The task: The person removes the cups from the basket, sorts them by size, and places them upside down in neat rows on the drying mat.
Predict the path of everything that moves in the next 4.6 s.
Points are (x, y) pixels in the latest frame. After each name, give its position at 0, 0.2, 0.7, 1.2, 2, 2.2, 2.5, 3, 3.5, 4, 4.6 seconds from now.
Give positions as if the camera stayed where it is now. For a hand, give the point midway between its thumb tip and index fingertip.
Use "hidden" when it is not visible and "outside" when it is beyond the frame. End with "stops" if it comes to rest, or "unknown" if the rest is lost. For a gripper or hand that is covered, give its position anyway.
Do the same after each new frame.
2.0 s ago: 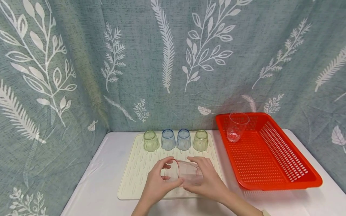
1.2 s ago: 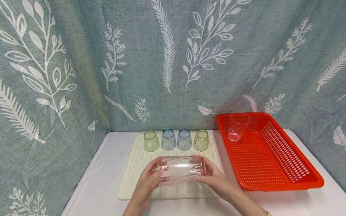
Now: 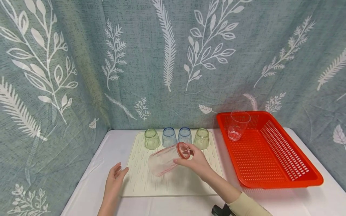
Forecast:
large pink transparent cup: (169, 159) (163, 158) (153, 159) (149, 158) stops
right hand: (171, 150) (162, 150) (147, 150) (141, 150) (140, 150) (141, 150) (141, 151) (147, 147) (172, 129) (207, 111) (235, 112)

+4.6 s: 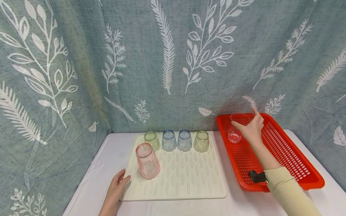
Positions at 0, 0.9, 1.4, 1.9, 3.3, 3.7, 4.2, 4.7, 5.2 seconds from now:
large clear cup: (237, 128) (237, 128) (237, 128) (237, 128) (240, 122) (228, 131) (212, 143) (199, 158) (192, 169)
right hand: (235, 114) (235, 128) (231, 127) (230, 126) (233, 121) (219, 128) (205, 140) (194, 155) (187, 165)

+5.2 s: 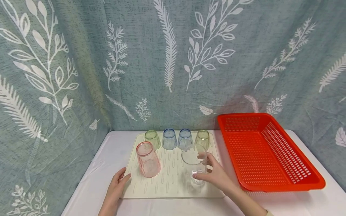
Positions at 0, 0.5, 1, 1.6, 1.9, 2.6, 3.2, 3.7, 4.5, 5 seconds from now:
large clear cup: (195, 165) (194, 166) (192, 167) (189, 171) (188, 174) (189, 168) (187, 166) (187, 163) (182, 157) (179, 158)
left hand: (122, 169) (125, 163) (156, 164) (172, 164) (175, 166) (167, 161) (162, 160) (160, 162) (120, 162) (123, 167)
right hand: (188, 162) (187, 164) (186, 164) (183, 169) (181, 172) (189, 159) (190, 159) (191, 156) (177, 146) (170, 148)

